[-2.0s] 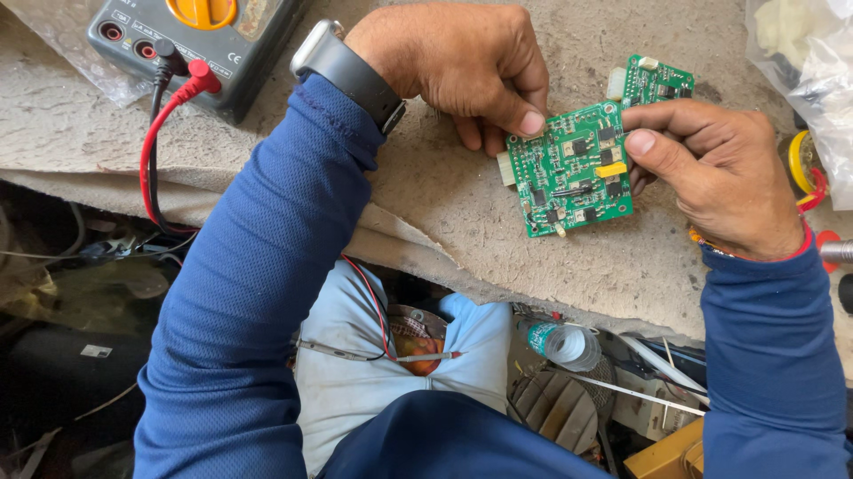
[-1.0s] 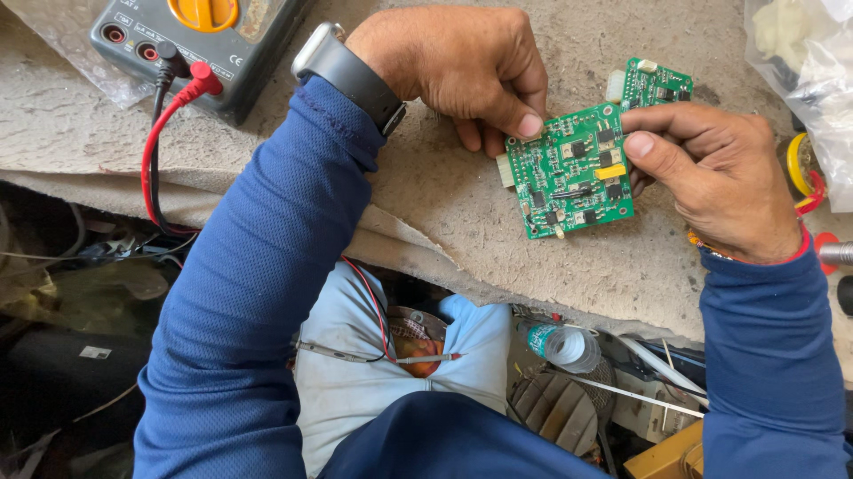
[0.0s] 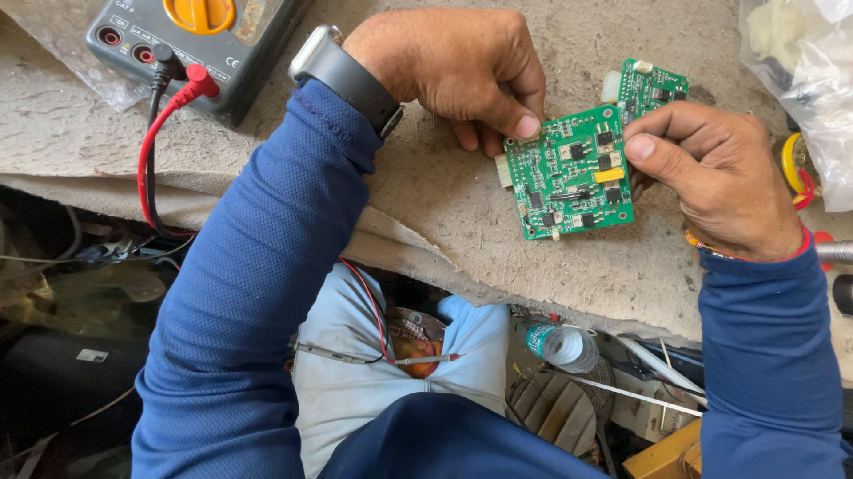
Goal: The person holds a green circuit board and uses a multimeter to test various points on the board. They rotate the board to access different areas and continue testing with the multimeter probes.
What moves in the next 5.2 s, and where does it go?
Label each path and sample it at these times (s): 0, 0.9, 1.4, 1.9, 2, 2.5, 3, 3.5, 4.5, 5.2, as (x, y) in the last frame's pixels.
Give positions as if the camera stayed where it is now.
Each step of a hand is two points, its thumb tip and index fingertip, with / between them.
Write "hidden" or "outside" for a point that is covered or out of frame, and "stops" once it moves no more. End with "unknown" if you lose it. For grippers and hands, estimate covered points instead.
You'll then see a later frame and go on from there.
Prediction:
green circuit board: (569, 173) (569, 177) (611, 158) (641, 185) (638, 186) (671, 162) (660, 110) (643, 110) (641, 118) (566, 162)
left hand: (533, 135)/(524, 139) (544, 131)/(527, 139) (559, 163)/(604, 111) (616, 174)/(602, 134) (616, 174)/(603, 130) (660, 94)/(629, 90) (630, 33)/(595, 74) (614, 35)/(583, 72) (612, 51)/(582, 79) (592, 69)/(553, 88)
right hand: (638, 145)/(624, 144) (632, 141)/(614, 142) (636, 118)/(609, 130) (632, 128)/(603, 135) (630, 129)/(601, 138) (684, 99)/(590, 146) (832, 32)/(644, 72) (709, 124)/(632, 67) (750, 81)/(643, 73) (583, 202)/(571, 155)

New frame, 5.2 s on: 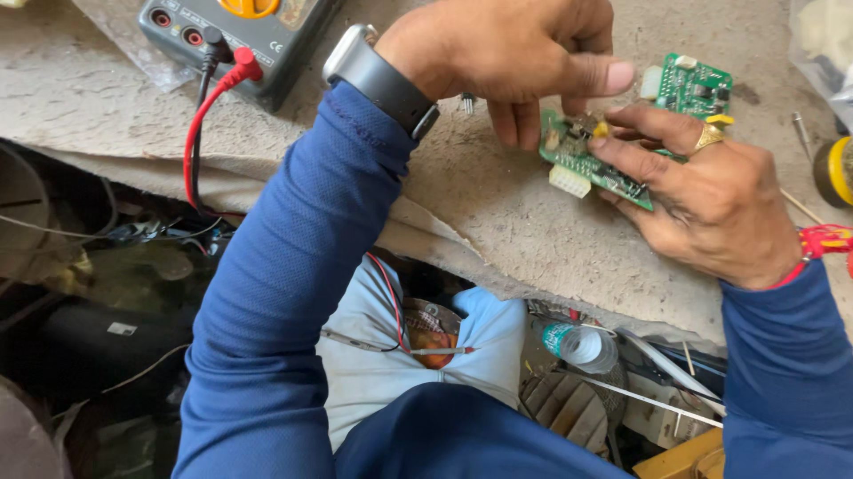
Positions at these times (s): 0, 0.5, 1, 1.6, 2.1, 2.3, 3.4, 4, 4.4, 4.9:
green circuit board: (593, 157) (583, 193) (611, 183) (603, 178) (583, 204) stops
gray multimeter probe with black lead: (352, 342) (352, 342) (352, 342) (352, 342) (352, 342) (353, 285) (369, 343) (471, 248) (481, 250) (485, 256)
gray multimeter probe with red lead: (439, 351) (439, 351) (439, 351) (439, 351) (439, 351) (439, 351) hidden (701, 223) (695, 229) (690, 221)
left hand: (628, 62)/(583, 79) (554, 70)/(566, 66) (585, 64)/(573, 70) (546, 249)/(520, 193) (482, 312)/(476, 314) (378, 320)/(378, 307) (497, 370)/(470, 326) (547, 240)/(544, 221) (557, 231)/(558, 210) (556, 228)/(558, 205)
right hand: (606, 199)/(598, 150) (612, 264)/(650, 124) (602, 262)/(666, 131) (589, 266)/(639, 126) (607, 280)/(618, 148) (542, 334)/(555, 257) (721, 281)/(764, 274) (627, 220)/(642, 214) (612, 220)/(631, 210) (607, 221)/(625, 205)

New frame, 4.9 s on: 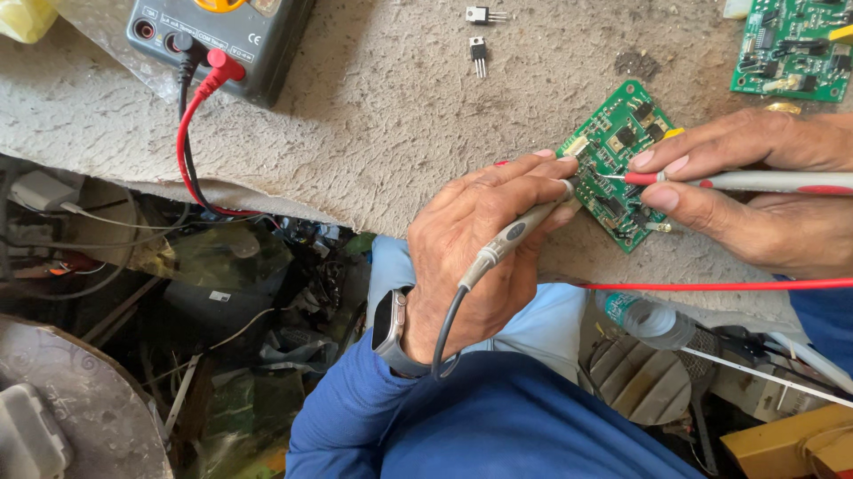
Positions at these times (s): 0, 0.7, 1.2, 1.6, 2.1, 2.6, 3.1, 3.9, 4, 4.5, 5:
gray multimeter probe with black lead: (518, 229) (530, 234) (531, 238) (529, 245) (545, 247) (525, 235) (552, 255) (533, 243) (536, 243) (547, 232) (542, 217)
gray multimeter probe with red lead: (760, 181) (751, 196) (759, 185) (754, 180) (753, 196) (768, 190) (773, 201) (827, 186) (831, 195) (830, 203) (811, 212)
left hand: (570, 204)/(559, 182) (570, 205)/(562, 181) (573, 202)/(561, 181) (576, 203)/(561, 184) (576, 215)/(567, 190) (577, 198)/(558, 176) (584, 209)/(574, 179) (588, 209)/(578, 188) (587, 213)/(581, 193) (596, 214)/(591, 192) (588, 206)/(580, 187)
right hand: (651, 185)/(672, 166) (640, 196)/(655, 167) (645, 189)/(664, 166) (641, 191)/(661, 168) (643, 203)/(653, 175) (637, 178)/(661, 146) (637, 180)/(648, 158) (662, 178)/(681, 159) (662, 182)/(680, 167) (653, 191)/(668, 173) (639, 191)/(665, 174)

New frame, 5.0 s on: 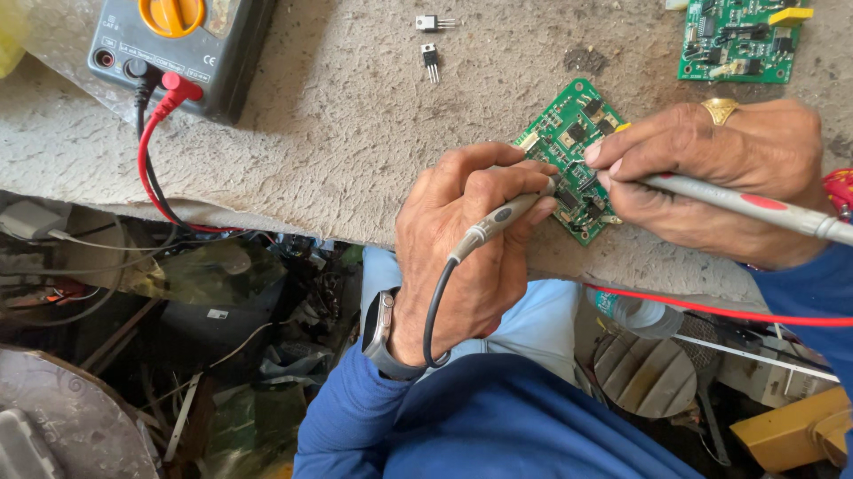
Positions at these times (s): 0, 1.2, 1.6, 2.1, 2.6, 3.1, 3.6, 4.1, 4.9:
gray multimeter probe with black lead: (503, 216) (500, 228) (507, 227) (505, 231) (501, 231) (497, 230) (497, 231) (495, 234) (504, 232)
gray multimeter probe with red lead: (736, 201) (735, 198) (737, 195) (736, 190) (736, 187) (737, 184) (736, 183) stops

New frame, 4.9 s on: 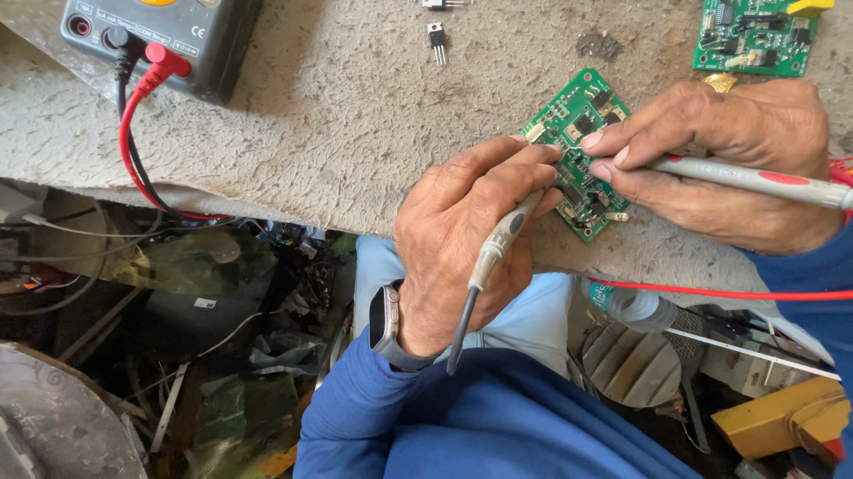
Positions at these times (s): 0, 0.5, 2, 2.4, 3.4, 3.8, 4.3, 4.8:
gray multimeter probe with black lead: (512, 224) (440, 259) (482, 308) (510, 284) (573, 250) (571, 241) (560, 232) (544, 208)
gray multimeter probe with red lead: (746, 177) (780, 171) (822, 180) (822, 197) (773, 204) (773, 197) (767, 201) (739, 232)
left hand: (553, 187)/(547, 164) (529, 226)/(508, 207) (579, 274)/(542, 250) (578, 242)/(557, 227) (608, 216)/(604, 187) (608, 201)/(604, 181) (602, 198)/(603, 181) (598, 192)/(585, 175)
right hand: (606, 175)/(631, 156) (644, 165)/(663, 142) (689, 192)/(709, 184) (681, 181)/(696, 147) (650, 177)/(665, 148) (651, 172)/(663, 151) (652, 181)/(662, 150) (645, 188)/(659, 159)

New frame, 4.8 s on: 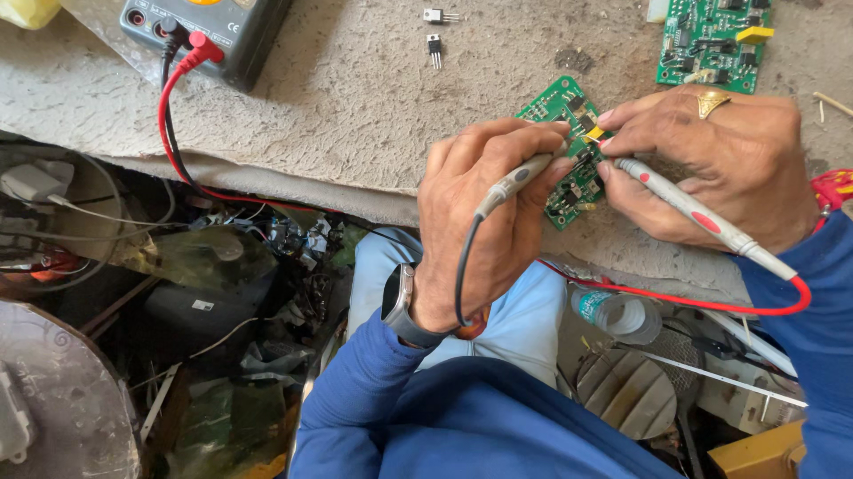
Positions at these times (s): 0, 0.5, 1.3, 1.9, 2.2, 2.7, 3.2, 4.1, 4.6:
gray multimeter probe with black lead: (517, 178) (513, 185) (492, 142) (526, 158) (529, 165) (522, 161) (529, 166) (490, 141) (464, 194)
gray multimeter probe with red lead: (686, 206) (682, 203) (684, 187) (689, 160) (690, 164) (700, 147) (689, 157) (768, 123) (734, 191)
left hand: (564, 166)/(550, 147) (558, 167)/(549, 142) (537, 140)/(526, 128) (550, 145)/(540, 130) (543, 162)/(544, 135) (553, 150)/(541, 131) (546, 156)/(540, 132) (533, 145)/(524, 124) (494, 208)/(495, 140)
right hand: (608, 170)/(617, 142) (601, 161)/(607, 135) (596, 153)/(607, 123) (593, 139)/(602, 112) (590, 139)/(603, 107) (590, 134)/(606, 106) (585, 143)/(593, 108) (642, 105)/(659, 75) (725, 201)/(758, 153)

